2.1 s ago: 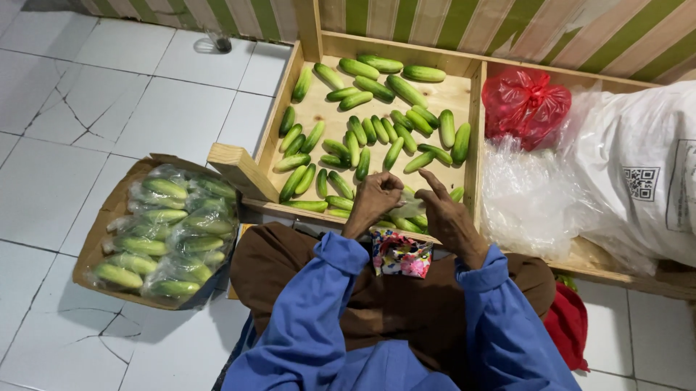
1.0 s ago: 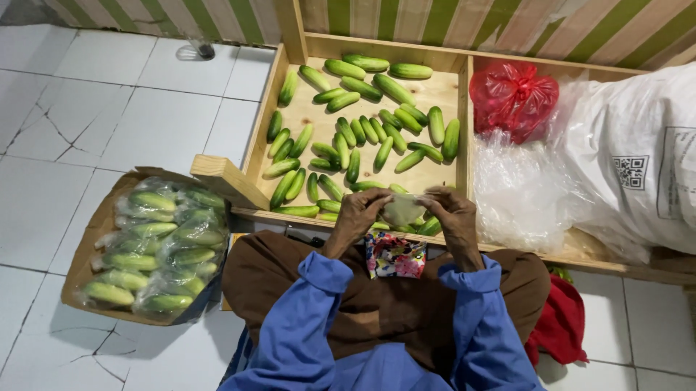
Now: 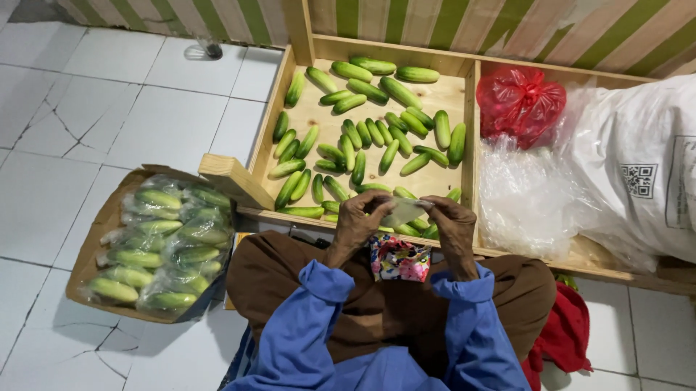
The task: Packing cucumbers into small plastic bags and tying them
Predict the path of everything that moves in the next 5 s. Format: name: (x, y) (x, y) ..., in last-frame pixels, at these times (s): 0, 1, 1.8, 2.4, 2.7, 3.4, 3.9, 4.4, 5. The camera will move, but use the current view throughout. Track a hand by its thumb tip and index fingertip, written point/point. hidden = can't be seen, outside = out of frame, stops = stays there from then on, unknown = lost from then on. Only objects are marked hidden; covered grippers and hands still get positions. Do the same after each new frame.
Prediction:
small clear plastic bag with cucumber: (403, 212) (403, 227) (405, 228) (387, 249) (384, 247) (383, 239) (393, 228) (417, 197) (418, 200)
left hand: (394, 201)/(394, 194) (407, 216)/(402, 205) (411, 218)/(414, 210) (411, 231)/(412, 216) (404, 227)/(408, 219) (394, 215)/(395, 213) (410, 209)/(407, 205) (399, 248)/(393, 233) (416, 254)/(415, 246)
right hand: (418, 205)/(421, 199) (412, 217)/(417, 211) (415, 220)/(420, 215) (408, 238)/(407, 224) (409, 233)/(408, 220) (404, 226)/(408, 206) (410, 208)/(413, 201) (428, 181)/(432, 180) (429, 179)/(434, 178)

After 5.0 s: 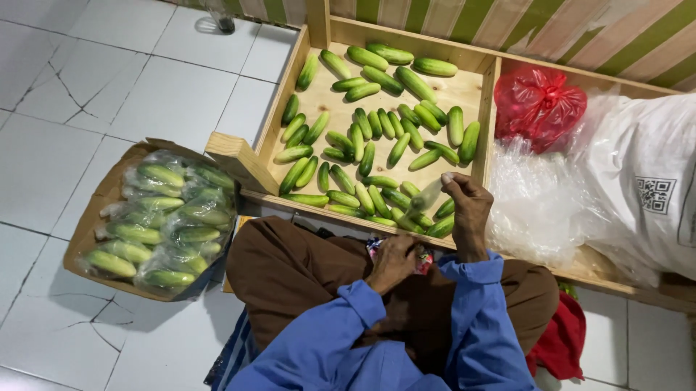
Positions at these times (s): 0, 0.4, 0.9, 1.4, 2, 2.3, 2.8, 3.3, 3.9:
small clear plastic bag with cucumber: (427, 195) (405, 209) (396, 210) (393, 219) (382, 214) (386, 215) (389, 220) (383, 217) (382, 220)
left hand: (417, 249)/(417, 241) (395, 210)/(402, 213) (396, 223)/(395, 213) (392, 206)/(397, 201) (384, 201)/(383, 196) (390, 202)/(389, 193) (389, 214)/(390, 209) (380, 212)/(377, 213) (374, 212)/(377, 214)
right hand: (441, 174)/(445, 173) (405, 230)/(409, 226) (396, 240)/(398, 236) (398, 207)/(396, 204) (387, 210)/(388, 198) (390, 209)/(389, 202) (384, 215)/(384, 220) (385, 221)/(382, 219) (385, 221)/(391, 207)

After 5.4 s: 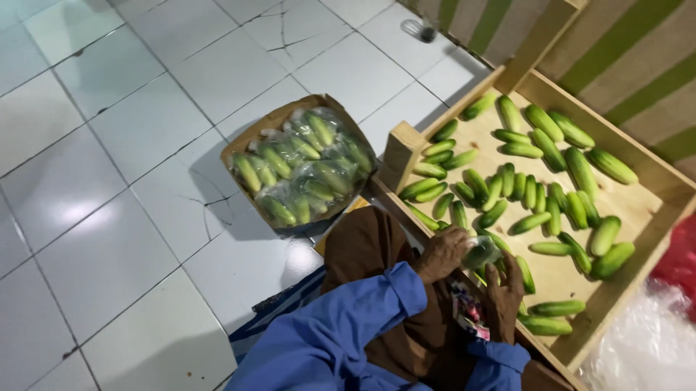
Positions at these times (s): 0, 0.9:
small clear plastic bag with cucumber: (481, 252) (336, 175)
left hand: (472, 243)/(468, 247) (327, 165)/(332, 167)
right hand: (491, 264)/(501, 251) (347, 193)/(366, 173)

